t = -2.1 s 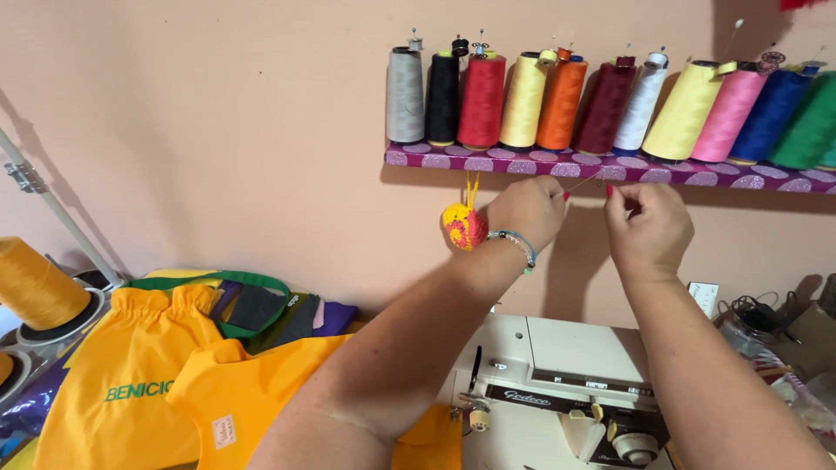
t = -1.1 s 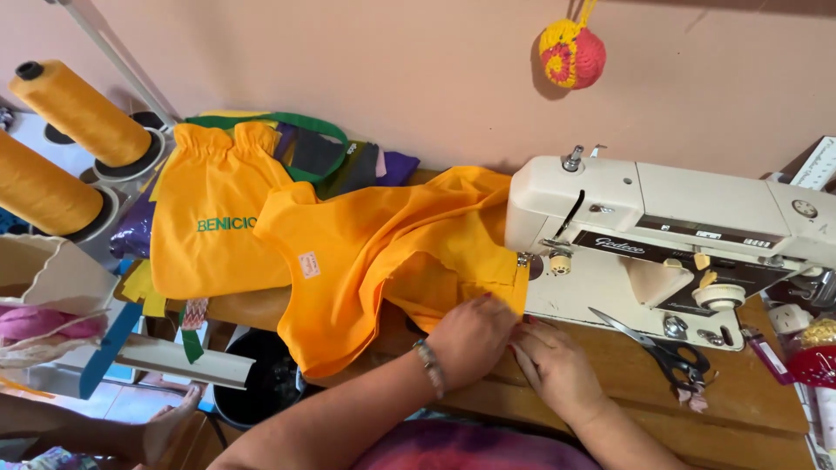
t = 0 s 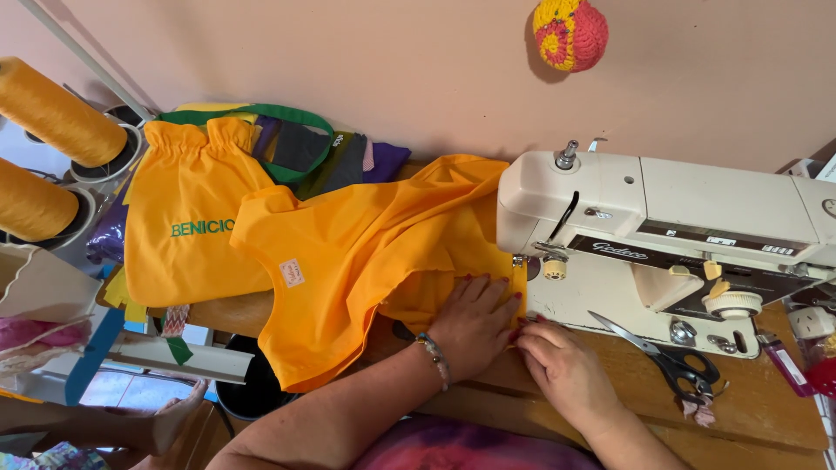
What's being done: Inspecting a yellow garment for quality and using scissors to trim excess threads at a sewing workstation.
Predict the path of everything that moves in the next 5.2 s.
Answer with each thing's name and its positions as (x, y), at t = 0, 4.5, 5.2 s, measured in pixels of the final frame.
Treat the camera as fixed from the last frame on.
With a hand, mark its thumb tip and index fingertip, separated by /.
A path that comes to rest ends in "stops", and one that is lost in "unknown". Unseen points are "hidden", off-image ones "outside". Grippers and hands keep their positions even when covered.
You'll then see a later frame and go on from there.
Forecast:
left hand: (513, 331)/(518, 297) (525, 305)/(520, 261) (515, 315)/(509, 265)
right hand: (523, 352)/(519, 343) (655, 316)/(660, 297) (584, 238)/(581, 234)

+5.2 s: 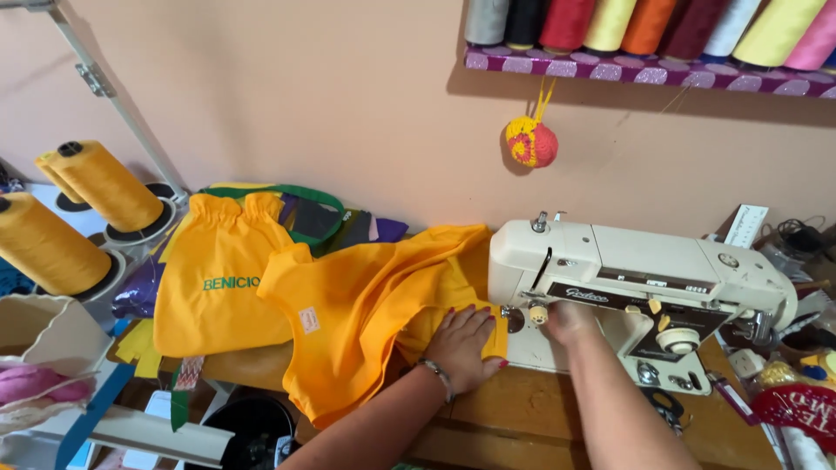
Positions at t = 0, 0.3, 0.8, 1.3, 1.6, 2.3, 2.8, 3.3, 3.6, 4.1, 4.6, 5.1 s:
yellow sleeveless garment: (381, 311) (378, 305) (376, 306) (369, 330) (368, 329) (360, 332) (358, 332) (358, 333) (358, 334) (368, 343) (364, 332) (361, 325)
black-handled scissors: (660, 402) (631, 379) (652, 434) (560, 428) (519, 425) (532, 406) (525, 407) (511, 408) (525, 418) (593, 437) (508, 407) (488, 385)
left hand: (504, 357)/(494, 315) (499, 355)/(489, 318) (462, 298)/(469, 307) (464, 383)/(469, 339) (466, 394)/(475, 352) (474, 404)/(463, 342) (474, 406)/(463, 342) (470, 407)/(458, 344) (464, 400)/(454, 343) (473, 415)/(473, 378) (434, 356)/(442, 349) (431, 361)/(449, 357)
right hand: (554, 290)/(551, 288) (642, 391)/(633, 377) (677, 465)/(661, 419) (578, 466)/(570, 436) (536, 460)/(536, 435) (551, 442)/(548, 414) (542, 438)/(537, 407) (525, 437)/(524, 411) (542, 451)/(534, 425) (595, 469)/(596, 441) (521, 443)/(519, 409) (501, 420)/(504, 380)

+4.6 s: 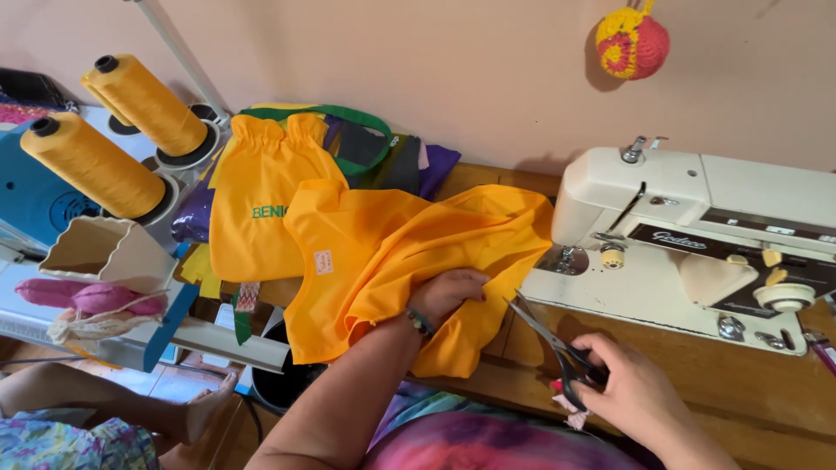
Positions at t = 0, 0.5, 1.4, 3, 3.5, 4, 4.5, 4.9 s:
yellow sleeveless garment: (411, 264) (409, 257) (409, 257) (404, 260) (434, 279) (378, 304) (506, 405) outside
black-handled scissors: (562, 350) (542, 326) (560, 333) (657, 340) stops
left hand: (484, 292)/(492, 286) (482, 298)/(500, 295) (476, 299)/(501, 289) (462, 312)/(508, 288) (393, 253)/(373, 250) (268, 188)/(269, 176) (256, 227)/(248, 215) (436, 355)/(452, 272)
right hand: (573, 386)/(573, 353) (552, 361)/(558, 323) (568, 363)/(566, 330) unknown

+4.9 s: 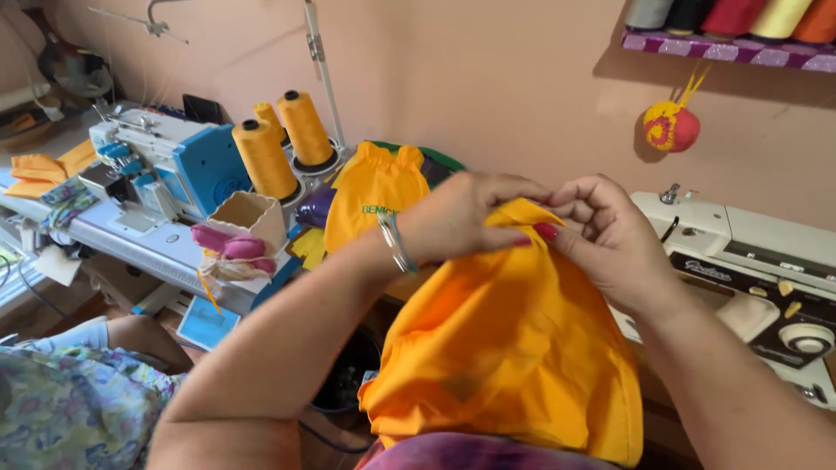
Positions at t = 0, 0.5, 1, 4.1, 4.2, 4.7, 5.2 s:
yellow sleeveless garment: (507, 339) (407, 302) (503, 283) (521, 212) (517, 263) (496, 297) (513, 287)
left hand: (529, 241)/(547, 189) (326, 157)/(311, 155) (298, 143)/(282, 140) (256, 254)/(226, 231) (301, 328)/(290, 315) (478, 418)/(488, 371) (552, 315)/(536, 327)
right hand: (545, 230)/(553, 209) (559, 375)/(571, 378) (726, 213)/(730, 209) (763, 364)/(738, 346) (715, 389)/(702, 373) (614, 388)/(601, 358) (552, 390)/(523, 382)

